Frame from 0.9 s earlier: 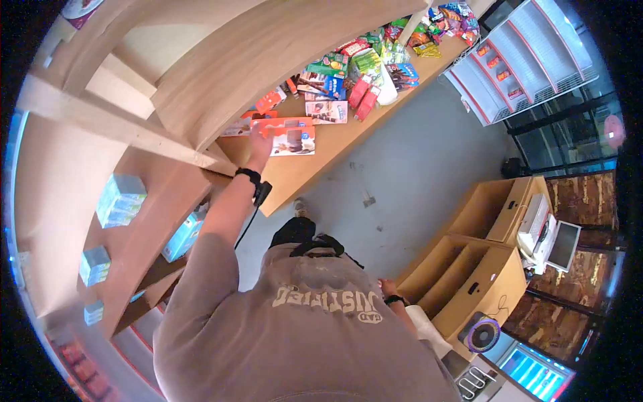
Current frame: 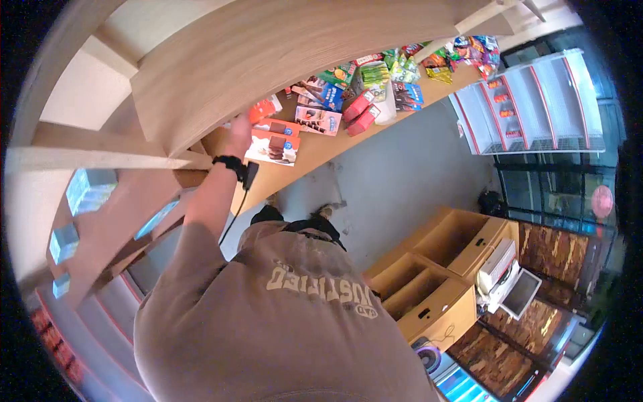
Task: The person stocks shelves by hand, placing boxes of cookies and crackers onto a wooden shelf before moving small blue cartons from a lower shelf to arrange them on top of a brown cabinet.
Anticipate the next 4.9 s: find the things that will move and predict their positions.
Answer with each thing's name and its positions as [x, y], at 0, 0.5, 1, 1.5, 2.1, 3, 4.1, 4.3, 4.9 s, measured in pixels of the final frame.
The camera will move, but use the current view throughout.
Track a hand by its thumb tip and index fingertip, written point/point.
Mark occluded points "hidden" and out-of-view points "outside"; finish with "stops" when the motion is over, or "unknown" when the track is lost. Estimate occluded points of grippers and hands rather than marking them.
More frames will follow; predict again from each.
blue and green milk carton three-pack: hidden [258, 91] [258, 91] hidden hidden hidden hidden [257, 115] [288, 198]
orange snack box with white text: [234, 140] [242, 150] [243, 151] [246, 157] stops
left hand: [248, 123]/[246, 118] [257, 163]/[244, 163] [247, 160]/[220, 154] [289, 27]/[275, 18] [289, 15]/[278, 5] [277, 29]/[271, 18] [236, 116]/[236, 105] [244, 118]/[243, 112] [274, 205]/[264, 188]
right hand: [362, 267]/[359, 266] [386, 229]/[382, 229] [383, 241]/[377, 241] [368, 250]/[365, 251] [363, 256]/[361, 256] [362, 240]/[365, 235] [358, 265]/[356, 260] [371, 247]/[367, 247] [342, 210]/[336, 190]

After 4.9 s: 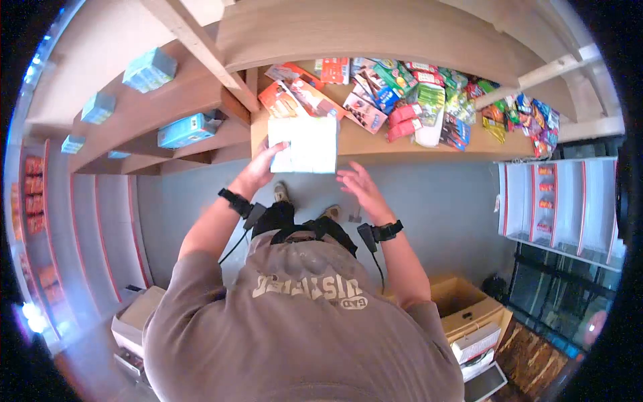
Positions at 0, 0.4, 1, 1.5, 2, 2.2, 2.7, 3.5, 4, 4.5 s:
blue and green milk carton three-pack: [302, 145] [241, 182] [90, 222] [70, 208] [65, 143] [65, 130] [45, 115] [61, 134] stops
left hand: [287, 144]/[288, 133] [222, 181]/[233, 160] [94, 234]/[102, 207] [85, 219]/[93, 199] [71, 167]/[78, 150] [67, 156]/[75, 139] [75, 153]/[72, 160] [71, 149]/[64, 156] [72, 146]/[64, 153] [70, 151]/[66, 152]
right hand: [345, 181]/[350, 167] [264, 191]/[271, 166] [112, 227]/[111, 201] [78, 208]/[79, 184] [76, 130]/[81, 116] [74, 116]/[80, 105] [47, 103]/[56, 86] [65, 133]/[64, 119] [66, 134]/[71, 129] [65, 133]/[71, 130]

